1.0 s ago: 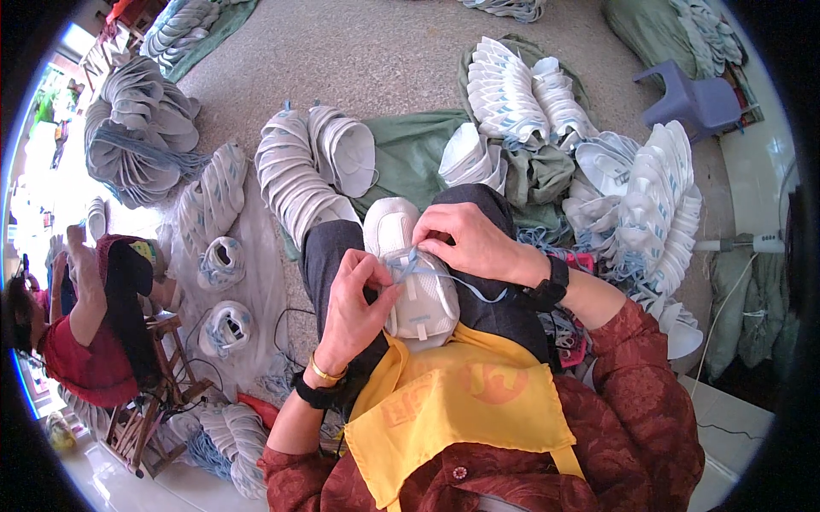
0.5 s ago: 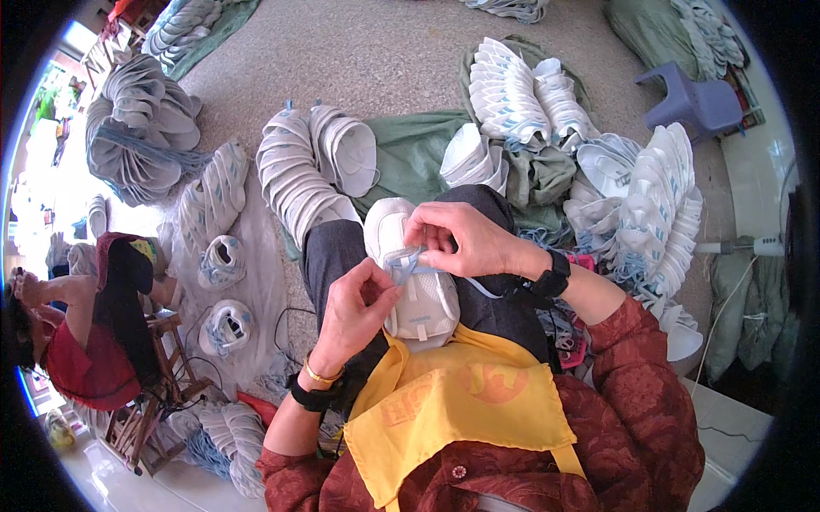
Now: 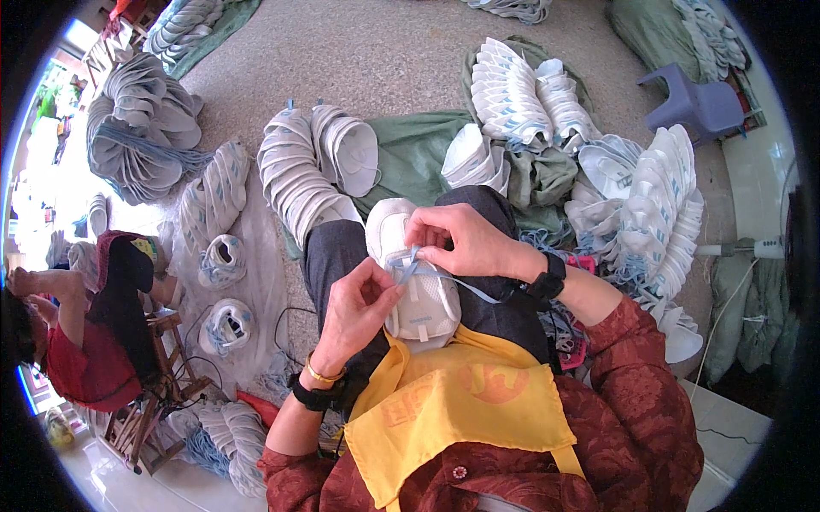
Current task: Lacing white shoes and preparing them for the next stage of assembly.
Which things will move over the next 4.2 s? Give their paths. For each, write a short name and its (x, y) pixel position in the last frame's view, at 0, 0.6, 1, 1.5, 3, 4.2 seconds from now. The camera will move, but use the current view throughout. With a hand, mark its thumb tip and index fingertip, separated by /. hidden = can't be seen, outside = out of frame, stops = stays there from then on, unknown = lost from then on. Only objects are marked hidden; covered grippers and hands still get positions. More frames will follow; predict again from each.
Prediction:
left hand: (400, 288)/(389, 290) (374, 320)/(363, 325) (373, 309)/(359, 308) (366, 308)/(354, 308) (135, 384)/(137, 385) (153, 339)/(152, 339)
right hand: (423, 254)/(414, 244) (426, 270)/(425, 250) (438, 288)/(443, 280) (466, 286)/(459, 282) (675, 189)/(671, 181) (656, 155)/(652, 161)

